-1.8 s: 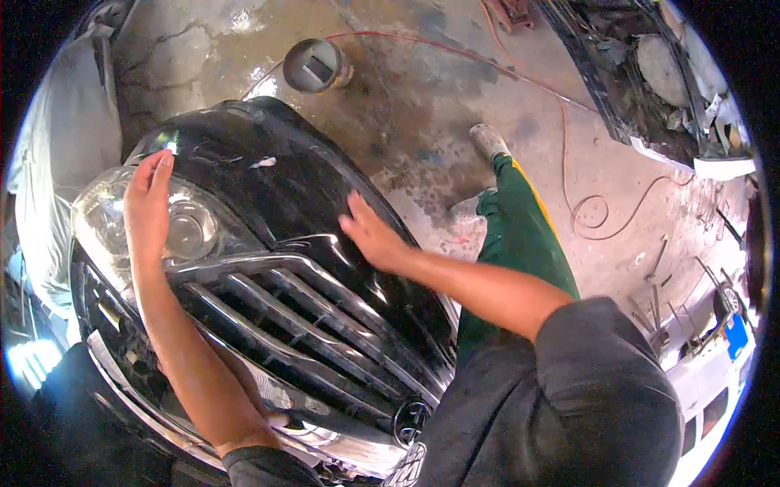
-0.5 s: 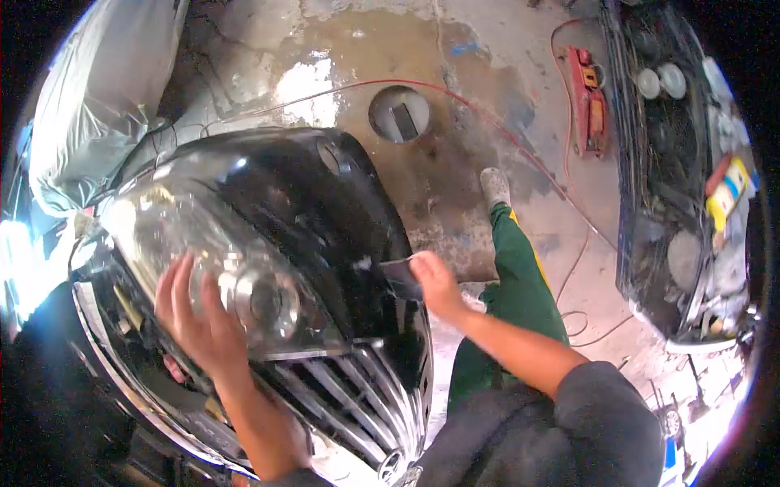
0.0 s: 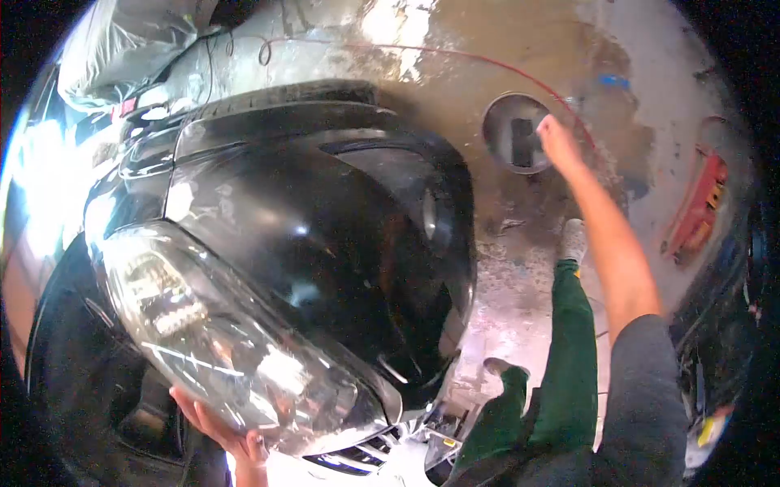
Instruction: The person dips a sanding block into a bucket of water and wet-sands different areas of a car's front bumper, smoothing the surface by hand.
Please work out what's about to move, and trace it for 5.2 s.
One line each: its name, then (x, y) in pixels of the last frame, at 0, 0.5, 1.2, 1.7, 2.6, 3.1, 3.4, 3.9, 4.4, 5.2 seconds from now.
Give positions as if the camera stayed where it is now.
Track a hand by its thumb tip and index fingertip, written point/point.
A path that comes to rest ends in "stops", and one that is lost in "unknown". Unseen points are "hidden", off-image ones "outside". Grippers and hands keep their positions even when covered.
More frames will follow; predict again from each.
black sandpaper pad: (540, 129) (535, 164) (554, 196) (290, 391) (410, 415) (412, 412) (413, 408) (417, 432) (416, 422) (419, 424)
left hand: (255, 439)/(191, 401) (255, 455)/(189, 422) (255, 426)/(200, 393) (241, 433)/(191, 424) (244, 431)/(192, 413) (241, 441)/(191, 416) (247, 453)/(194, 421) (249, 439)/(198, 415) (247, 436)/(194, 410) (258, 414)/(246, 419)
right hand: (539, 129)/(542, 128) (533, 147)/(538, 143) (553, 183)/(553, 175) (214, 382)/(216, 337) (396, 417)/(412, 408) (393, 413)/(413, 405) (394, 409)/(414, 401) (404, 427)/(417, 428) (407, 416)/(416, 422) (404, 418)/(417, 423)

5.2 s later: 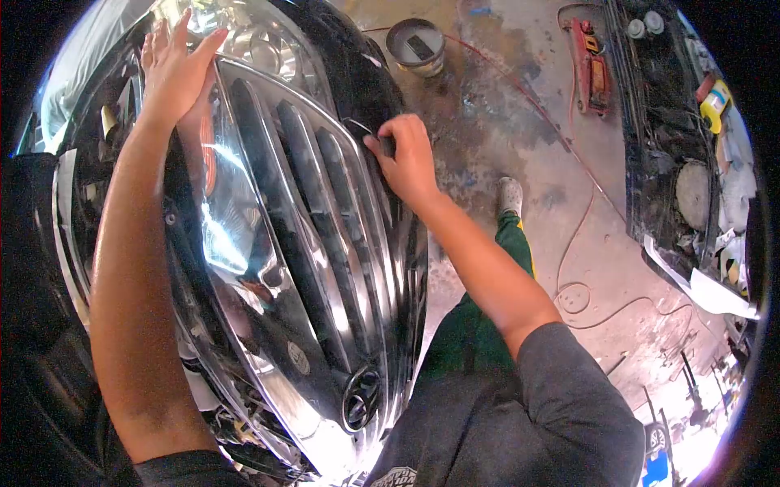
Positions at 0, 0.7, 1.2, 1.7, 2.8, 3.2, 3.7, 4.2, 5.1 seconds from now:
black sandpaper pad: (385, 145) (394, 138) (401, 221) (406, 218) (418, 196) hidden hidden hidden hidden
left hand: (202, 41)/(204, 15) (210, 50)/(203, 13) (210, 44)/(208, 16) (207, 38)/(202, 6) (213, 40)/(175, 13) (195, 44)/(205, 21) (208, 40)/(178, 10) (205, 45)/(198, 15) (194, 47)/(211, 21)
right hand: (361, 136)/(379, 126) (369, 140)/(384, 126) (382, 202)/(400, 202) (385, 207)/(403, 203) (422, 218)/(422, 187) (397, 274)/(394, 233) (386, 276)/(389, 229) (391, 265)/(388, 218) (381, 186)/(371, 145)

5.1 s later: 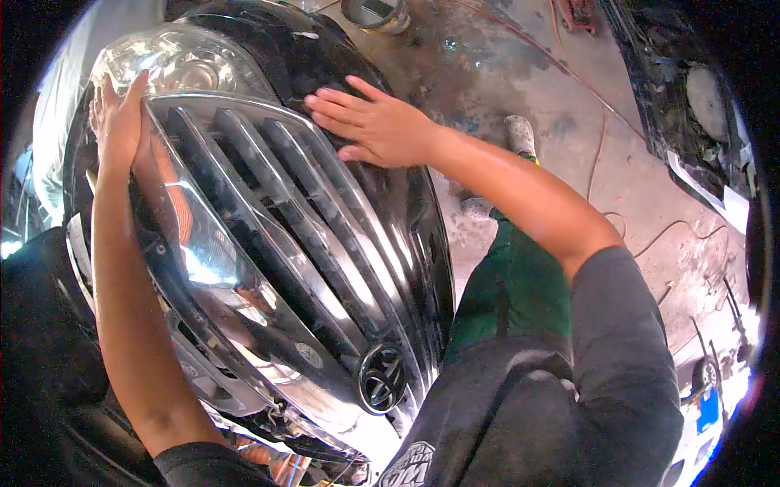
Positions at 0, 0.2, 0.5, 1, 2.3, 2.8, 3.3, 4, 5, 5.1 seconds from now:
left hand: (134, 95)/(139, 67) (132, 95)/(139, 66) (133, 95)/(140, 67) (137, 96)/(142, 69) (139, 92)/(142, 66) (137, 96)/(137, 70) (139, 94)/(137, 64) (140, 79)/(105, 72) outside outside
right hand: (346, 157)/(323, 118) (352, 159)/(328, 119) (319, 147)/(299, 100) (290, 128)/(284, 82) (368, 215)/(380, 164) (379, 222)/(378, 171) (392, 240)/(380, 195) (386, 176)/(394, 175) outside outside

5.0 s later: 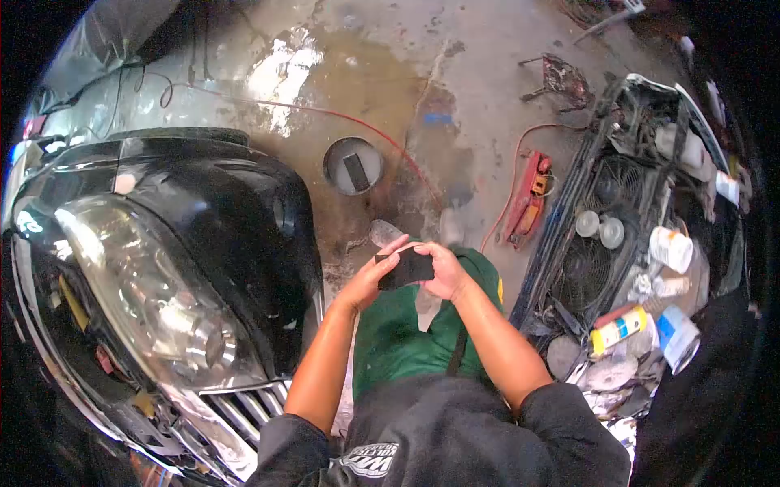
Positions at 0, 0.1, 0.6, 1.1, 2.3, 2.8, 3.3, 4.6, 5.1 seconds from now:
black sandpaper pad: (406, 269) (407, 245) (342, 166) hidden (301, 396) (309, 407) (310, 407) hidden (292, 384)
left hand: (395, 253)/(403, 237) (392, 227)/(402, 220) (354, 168)/(346, 164) (330, 198)/(326, 196) (302, 383)/(297, 399) (308, 394)/(302, 410) (311, 394)/(301, 413) (302, 386)/(297, 401) (277, 380)/(274, 382)
right hand: (420, 245)/(400, 249) (417, 224)/(400, 229) (409, 185)/(406, 193) (384, 178)/(388, 180) (272, 475)/outside stops

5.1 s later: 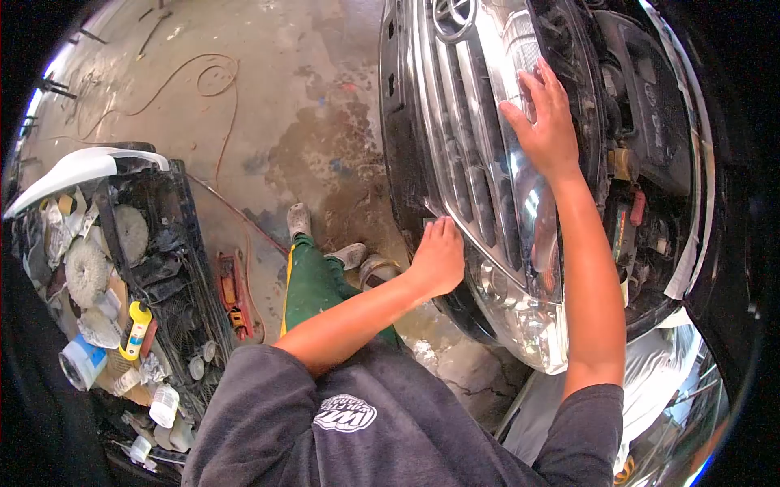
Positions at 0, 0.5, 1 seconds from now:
left hand: (449, 252)/(453, 223) (416, 158)/(399, 134) (428, 112)/(412, 88)

